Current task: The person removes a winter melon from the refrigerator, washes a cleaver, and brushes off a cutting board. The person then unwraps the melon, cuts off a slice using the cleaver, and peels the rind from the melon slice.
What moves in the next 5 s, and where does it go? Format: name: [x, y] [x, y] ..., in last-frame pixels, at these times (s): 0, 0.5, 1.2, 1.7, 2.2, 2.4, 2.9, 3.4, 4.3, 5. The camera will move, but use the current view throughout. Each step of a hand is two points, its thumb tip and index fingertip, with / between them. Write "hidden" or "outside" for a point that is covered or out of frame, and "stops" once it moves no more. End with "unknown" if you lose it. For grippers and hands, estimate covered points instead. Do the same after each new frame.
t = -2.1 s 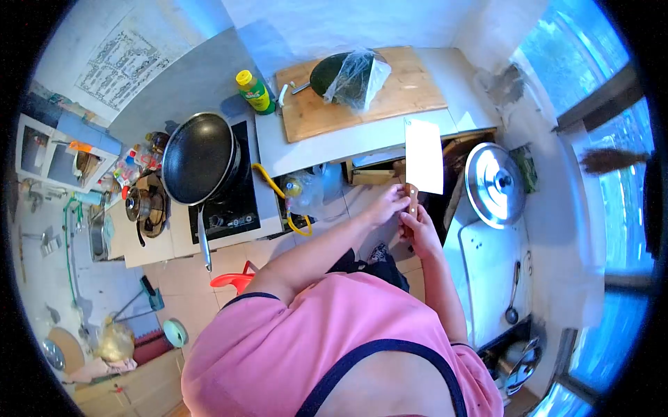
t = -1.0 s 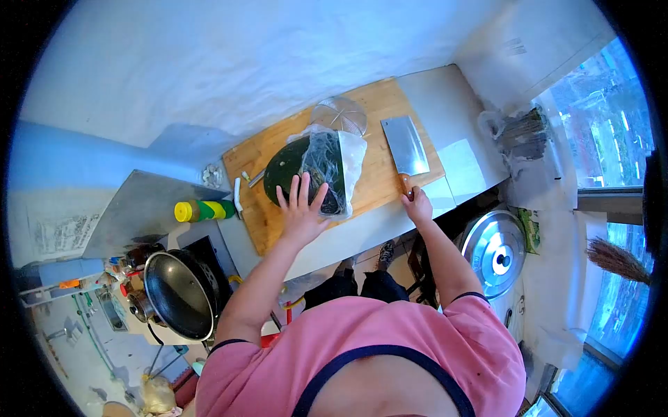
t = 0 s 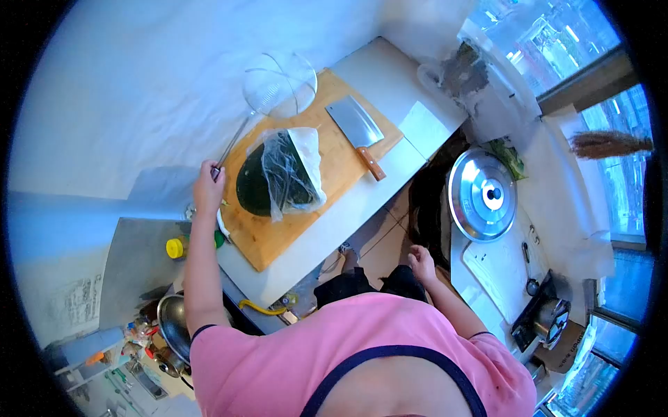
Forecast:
dark green winter melon half: [277, 175] [277, 175] [277, 175] [277, 175] [277, 175] [277, 175] [277, 175] [277, 175] [276, 176] [276, 154]
clear plastic bag: [292, 171] [292, 171] [292, 171] [292, 171] [292, 171] [292, 171] [292, 171] [292, 171] [291, 166] [288, 140]
wire mesh strainer with long handle: [278, 87] [433, 258] [357, 236] hidden hidden hidden hidden hidden hidden hidden
straw hand brush: [610, 144] [610, 144] [610, 144] [610, 144] [610, 144] [610, 144] [611, 143] [588, 156] [368, 96] [343, 105]
left hand: [225, 173]/[217, 167] [383, 326]/[385, 326] [362, 241]/[359, 240] [346, 211]/[343, 210] [370, 262]/[374, 252] [317, 241]/[320, 230] [285, 228]/[257, 208] [302, 214]/[262, 188] [293, 210]/[254, 186] [296, 182]/[254, 169]
right hand: [410, 256]/[414, 248] [447, 302]/[447, 297] [449, 340]/[449, 338] [430, 331]/[430, 330] [552, 223]/[549, 224] [630, 173]/[627, 176] [640, 137]/[639, 150] [604, 145]/[606, 138] [370, 129]/[368, 111] [370, 127]/[365, 114]

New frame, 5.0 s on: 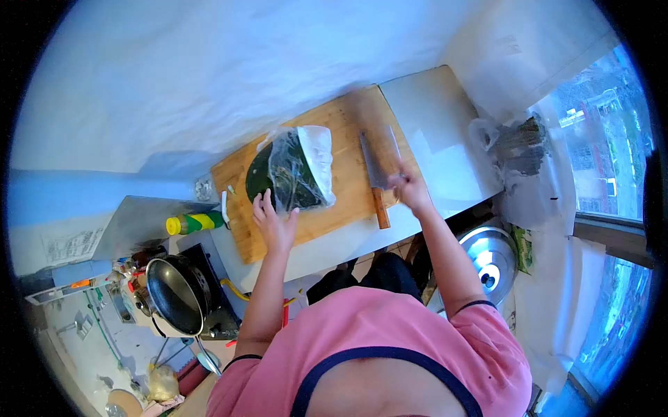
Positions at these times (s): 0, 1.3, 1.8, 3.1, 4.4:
dark green winter melon half: [289, 172] [312, 138] stops
clear plastic bag: [302, 167] [299, 135] stops
straw hand brush: [378, 136] [275, 251] [295, 197] [244, 196] [213, 236]
green bottle with yellow cap: [195, 222] [195, 222] [195, 222] [192, 221] [172, 278]
white scallion piece: [224, 205] [224, 205] [223, 200] [171, 227] [155, 295]
left hand: [298, 211]/[259, 189] [237, 253]/[231, 250] [228, 202]/[222, 192] [181, 222]/[168, 224] [161, 283]/[150, 283]
right hand: [391, 181]/[393, 161] [318, 280]/[308, 262] [311, 254]/[307, 230] [271, 226]/[257, 209] [221, 245]/[221, 241]

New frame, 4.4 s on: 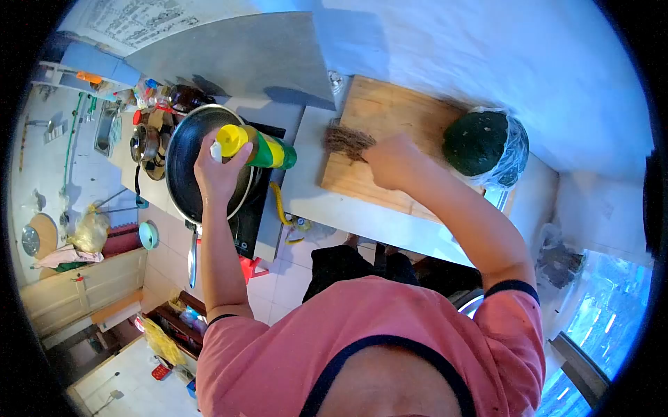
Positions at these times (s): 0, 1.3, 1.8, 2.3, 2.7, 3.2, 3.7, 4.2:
straw hand brush: [353, 144] [343, 119] [332, 132] [346, 165] [311, 179] [298, 170] [340, 202] [318, 202]
green bottle with yellow cap: [257, 148] [253, 171] [248, 174] [262, 156] [297, 115] [307, 111] stops
white scallion piece: [216, 151] [219, 181] [207, 182] [221, 147] [272, 106] [256, 113] [283, 218] [315, 225]
left hand: [247, 145]/[223, 132] [246, 178]/[220, 160] [241, 177]/[213, 161] [256, 145]/[227, 131] [297, 112]/[271, 100] [274, 119]/[258, 111] [289, 215]/[288, 221] [326, 221]/[321, 217]
right hand: [386, 167]/[377, 161] [376, 128]/[362, 121] [369, 166]/[360, 154] [385, 203]/[386, 198] [353, 198]/[351, 194] [323, 180]/[326, 173] [383, 215]/[364, 198] [321, 257]/[334, 221]

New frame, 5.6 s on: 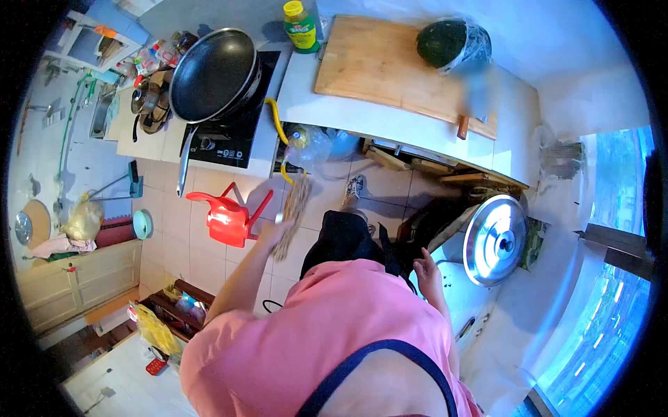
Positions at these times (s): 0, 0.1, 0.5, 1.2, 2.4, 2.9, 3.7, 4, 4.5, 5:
straw hand brush: [292, 214] [289, 230] [440, 184] [299, 215] [312, 202] [298, 125] [455, 117] [520, 140] [603, 264] [596, 321]
white scallion piece: [279, 218] [275, 241] [424, 188] hidden hidden [292, 144] [408, 128] [346, 64] [337, 40] [341, 37]
left hand: [292, 213]/[286, 213] [292, 236]/[287, 236] [425, 197]/[421, 178] [293, 214]/[303, 223] [309, 193]/[318, 206] [302, 140]/[311, 147] [413, 129]/[419, 133] [353, 69]/[352, 63] [338, 44]/[338, 35] [361, 60]/[355, 53]
right hand: [416, 264]/[423, 249] [415, 267]/[423, 253] [418, 270]/[426, 258] [426, 260]/[433, 248] [424, 281]/[427, 273] [434, 244]/[438, 233] [426, 177]/[445, 149] [503, 168]/[503, 151] [629, 283]/[622, 292] [619, 336]/[613, 343]

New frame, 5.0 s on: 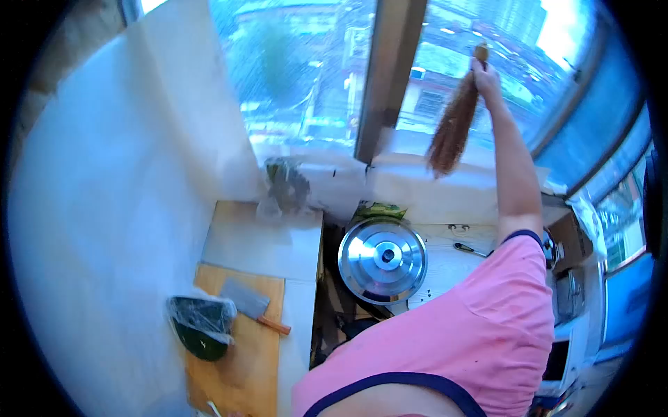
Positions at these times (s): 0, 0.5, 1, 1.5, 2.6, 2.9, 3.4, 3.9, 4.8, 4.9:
dark green winter melon half: [202, 326] [202, 326] [200, 321] [223, 331] [249, 347] [236, 358] [236, 360] stops
clear plastic bag: [202, 314] [202, 314] [195, 310] [220, 325] [243, 342] [229, 352] [219, 349] [223, 315] [182, 336] [182, 336]
straw hand brush: [457, 117] [432, 122] [428, 128] stops
left hand: [235, 401]/[228, 403] [260, 412]/[252, 410] [171, 318]/[167, 318] [230, 350]/[198, 344] [229, 361]/[224, 359] [239, 377]/[222, 374] [224, 361]/[223, 365] [245, 354]/[211, 362] [237, 353]/[213, 357] [235, 356]/[213, 358]
right hand: [470, 65]/[475, 69] [411, 134]/[419, 121] [198, 298]/[199, 287] [238, 312]/[239, 308] [254, 320]/[252, 323] [242, 336]/[236, 326] [236, 341]/[235, 339] [221, 286]/[225, 293] [242, 314]/[237, 300] [260, 321]/[247, 304]

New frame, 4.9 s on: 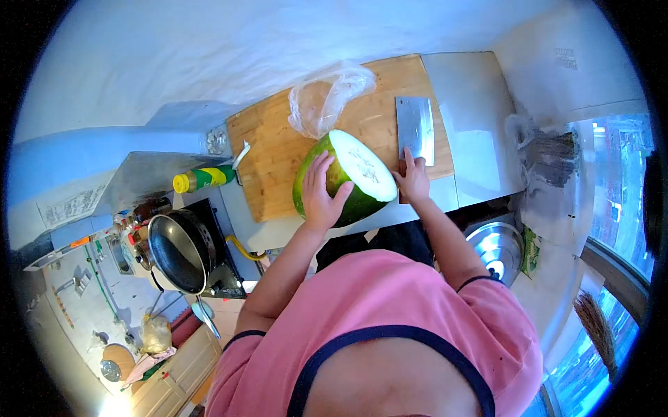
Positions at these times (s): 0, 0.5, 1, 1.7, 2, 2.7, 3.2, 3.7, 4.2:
cleaver with wooden handle: [414, 137] [432, 176] [416, 167] [447, 135] [423, 152] [409, 119] [444, 174] [423, 129] [378, 136]
dark green winter melon half: [343, 179] [342, 184] [343, 184] [348, 172] [343, 168] [332, 157] [346, 153] [357, 145] [357, 147]
clear plastic bag: [329, 98] [325, 94] [263, 131] stops
left hand: [354, 185]/[331, 157] [322, 126]/[309, 112] [249, 151]/[243, 150] [369, 192]/[339, 153] [348, 188]/[323, 148] [296, 160]/[290, 133] [331, 128]/[325, 111] [351, 128]/[328, 106] [366, 140]/[367, 123]
right hand: [396, 170]/[410, 146] [406, 202]/[422, 190] [392, 197]/[412, 185] [425, 190]/[445, 168] [418, 194]/[418, 198] [385, 137]/[380, 135] [411, 187]/[406, 180] [418, 172]/[416, 174] [412, 180]/[412, 169]

